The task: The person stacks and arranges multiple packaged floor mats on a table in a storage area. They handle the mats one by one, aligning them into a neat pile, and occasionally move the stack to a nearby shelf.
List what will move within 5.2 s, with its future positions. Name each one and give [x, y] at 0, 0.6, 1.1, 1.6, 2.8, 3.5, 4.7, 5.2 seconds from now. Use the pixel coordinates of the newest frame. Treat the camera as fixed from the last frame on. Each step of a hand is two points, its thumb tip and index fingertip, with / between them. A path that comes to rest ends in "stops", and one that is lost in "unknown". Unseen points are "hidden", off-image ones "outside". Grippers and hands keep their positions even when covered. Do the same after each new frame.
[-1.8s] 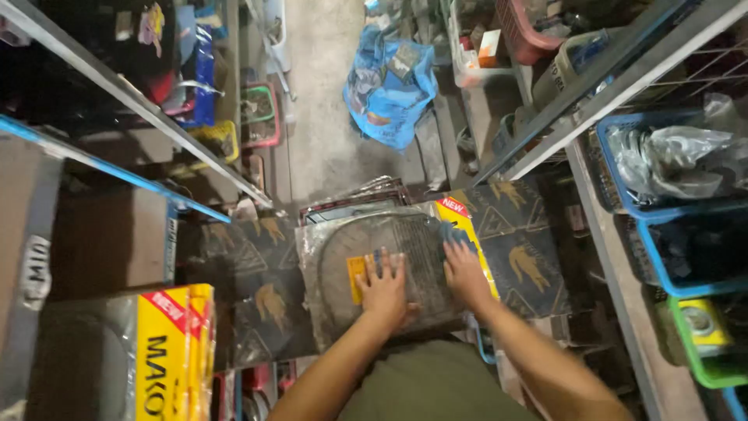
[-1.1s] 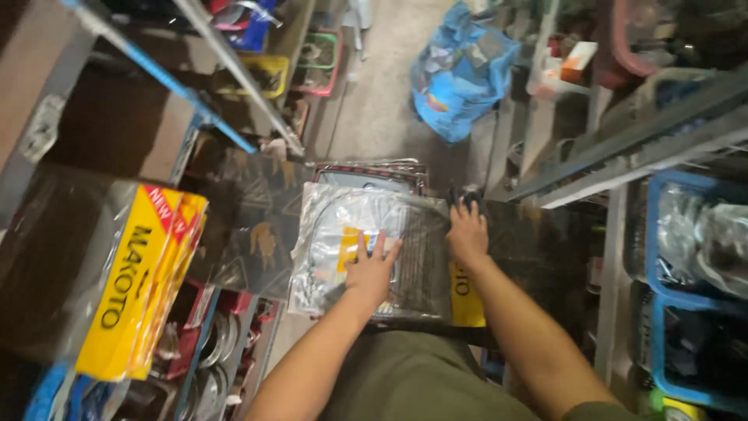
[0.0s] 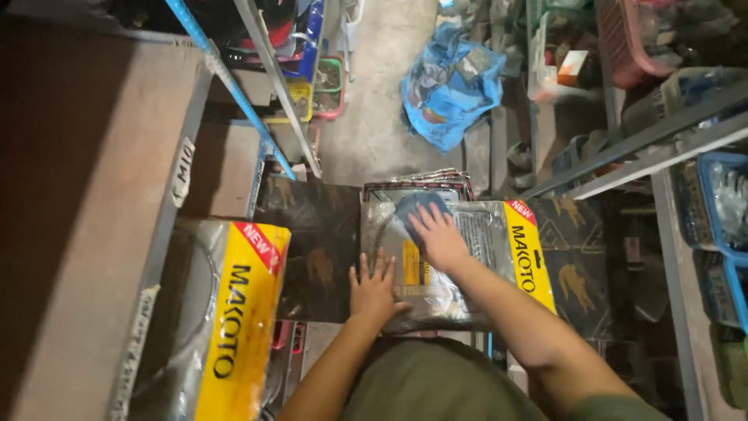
dark blue wiping cloth: [418, 210] [406, 235] [453, 241] [469, 224] [439, 264] [444, 254] [495, 259] [481, 213]
left hand: [407, 309]/[392, 261] [386, 305]/[381, 258] [398, 299]/[386, 255] [424, 292]/[396, 259] [408, 279]/[396, 240] [408, 282]/[397, 245] [435, 286]/[406, 251] [429, 285]/[402, 251]
right hand: [422, 247]/[410, 216] [407, 273]/[398, 243] [455, 269]/[449, 244] [466, 255]/[459, 234] [428, 298]/[428, 274] [431, 282]/[434, 257] [486, 287]/[481, 263] [467, 237]/[469, 215]

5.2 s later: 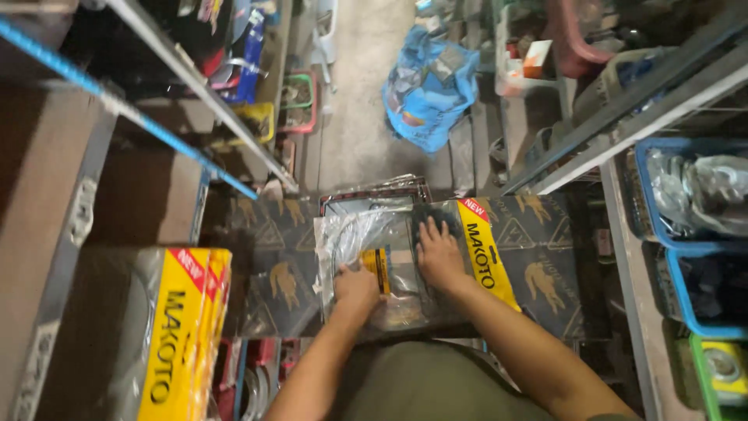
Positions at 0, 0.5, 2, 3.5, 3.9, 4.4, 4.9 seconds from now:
clear and yellow Makoto cable package: [415, 267] [404, 263] [407, 275] [381, 278] [387, 269] [387, 281] [394, 280]
dark blue wiping cloth: [434, 222] [369, 279] [465, 286] [311, 280] [314, 308] [394, 269] [461, 284]
left hand: [385, 298]/[358, 265] [358, 283]/[353, 269] [383, 302]/[357, 272] [321, 290]/[318, 263] [325, 288]/[319, 261] [384, 326]/[377, 290] [402, 327]/[394, 294]
right hand: [420, 247]/[422, 226] [384, 321]/[369, 298] [455, 302]/[453, 283] [357, 307]/[350, 282] [359, 336]/[346, 315] [419, 289]/[408, 268] [455, 300]/[450, 280]

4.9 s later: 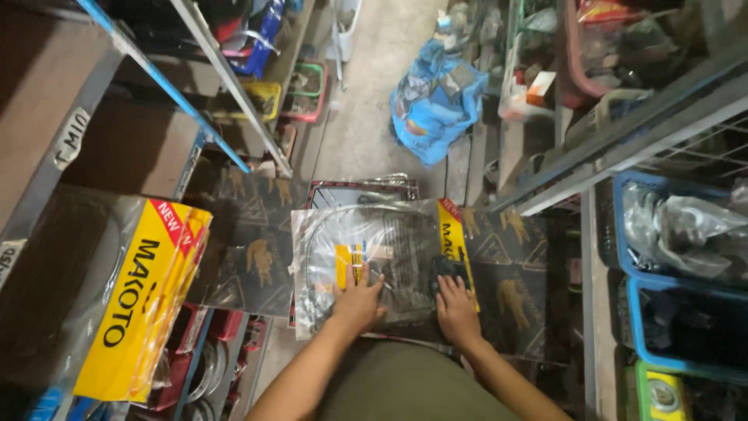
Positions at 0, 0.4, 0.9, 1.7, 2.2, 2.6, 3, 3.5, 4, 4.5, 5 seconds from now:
clear and yellow Makoto cable package: [383, 267] [383, 262] [395, 257] [388, 244] [390, 250] [383, 251] [375, 236] [339, 204] [247, 218] [195, 277] [170, 272]
dark blue wiping cloth: [449, 274] [437, 212] [346, 200] [386, 247] [324, 226] [383, 263] [432, 250] [414, 283] [414, 283] hidden hidden
left hand: [384, 311]/[381, 280] [386, 310]/[383, 277] [372, 304]/[373, 295] [333, 262]/[337, 232] [307, 239]/[301, 231] [299, 220]/[298, 222] [308, 200]/[313, 196] [229, 258]/[105, 292] [259, 334]/[250, 324] [151, 374]/[160, 345] [144, 369]/[142, 352]
right hand: [439, 297]/[437, 278] [427, 238]/[429, 216] [350, 237]/[335, 214] [380, 274]/[374, 257] [316, 259]/[311, 239] [373, 288]/[369, 271] [421, 263]/[428, 259] [448, 183]/[444, 189] [318, 190]/[306, 175] [227, 222]/[210, 197] [206, 224]/[209, 227]

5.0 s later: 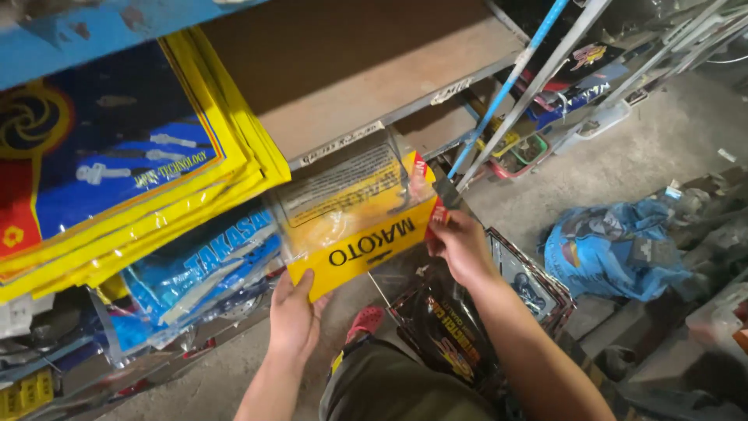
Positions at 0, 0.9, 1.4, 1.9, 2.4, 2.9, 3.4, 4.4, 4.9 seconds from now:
clear and yellow Makoto cable package: [353, 216] [347, 196] [350, 193] [347, 179] stops
dark blue wiping cloth: hidden hidden hidden hidden [514, 408] [462, 324] [499, 266] [507, 350] [480, 257]
stack of black red-edged cable packages: [482, 310] [482, 310] [482, 310] [482, 310] [494, 323] [494, 317] [477, 319] [487, 334] [486, 316]
left hand: [306, 275]/[310, 260] [299, 240]/[306, 259] [312, 247]/[319, 259] [456, 290]/[453, 287] [465, 310]/[466, 277] [440, 321]/[461, 293] [422, 338]/[436, 314] [445, 365]/[449, 326] [436, 349]/[436, 335]
right hand: [434, 222]/[431, 225] [413, 173]/[415, 176] [419, 188]/[420, 182] [487, 297]/[489, 286] [505, 408]/[524, 403] [440, 337]/[456, 315] [475, 281]/[493, 262] [487, 371]/[505, 353] [465, 281]/[470, 258]

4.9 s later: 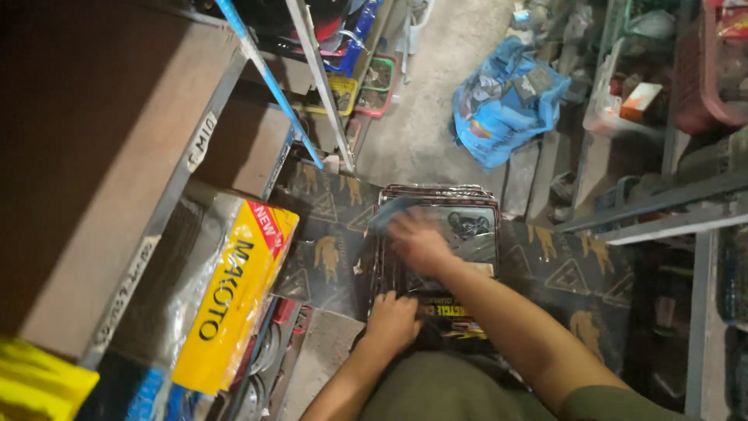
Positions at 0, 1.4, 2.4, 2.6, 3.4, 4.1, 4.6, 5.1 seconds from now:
dark blue wiping cloth: [395, 214] [433, 298] [471, 229] [468, 229] [520, 246] [477, 282] [528, 251] [419, 242]
stack of black red-edged cable packages: [435, 260] [446, 249] [447, 272] [456, 270] [485, 268] [474, 249] [475, 257] [475, 270]
left hand: [417, 320]/[409, 309] [412, 271]/[407, 240] [425, 300]/[386, 284] [435, 305]/[388, 296] [461, 287]/[432, 251] [457, 300]/[459, 279] [448, 319]/[458, 290] [445, 329]/[454, 306]
right hand: [398, 245]/[386, 225] [443, 347]/[433, 316] [478, 255]/[471, 238] [475, 260]/[467, 242] [505, 273]/[511, 251] [470, 304]/[472, 277] [506, 269]/[526, 249] [419, 266]/[413, 249]

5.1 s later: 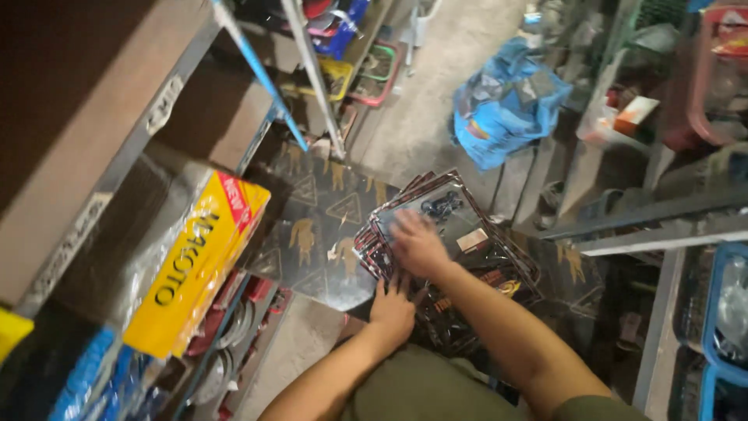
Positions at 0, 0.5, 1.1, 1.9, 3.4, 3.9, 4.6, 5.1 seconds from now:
dark blue wiping cloth: [397, 222] [450, 195] [444, 219] [444, 178] [501, 250] [437, 262] [398, 204] [456, 188]
stack of black red-edged cable packages: [450, 257] [448, 254] [448, 252] [443, 238] [458, 241] [454, 238] [441, 233] [438, 233]
left hand: [411, 312]/[424, 291] [421, 320]/[428, 286] [412, 311]/[424, 289] [401, 284]/[409, 272] [424, 285]/[423, 271] [420, 304]/[417, 280] [413, 300]/[406, 294] [402, 289]/[396, 280]
right hand: [394, 246]/[390, 229] [437, 216]/[435, 197] [435, 237]/[430, 222] [431, 188]/[437, 176] [485, 266]/[495, 246] [430, 284]/[422, 263] [391, 224]/[384, 209] [445, 198]/[454, 182]

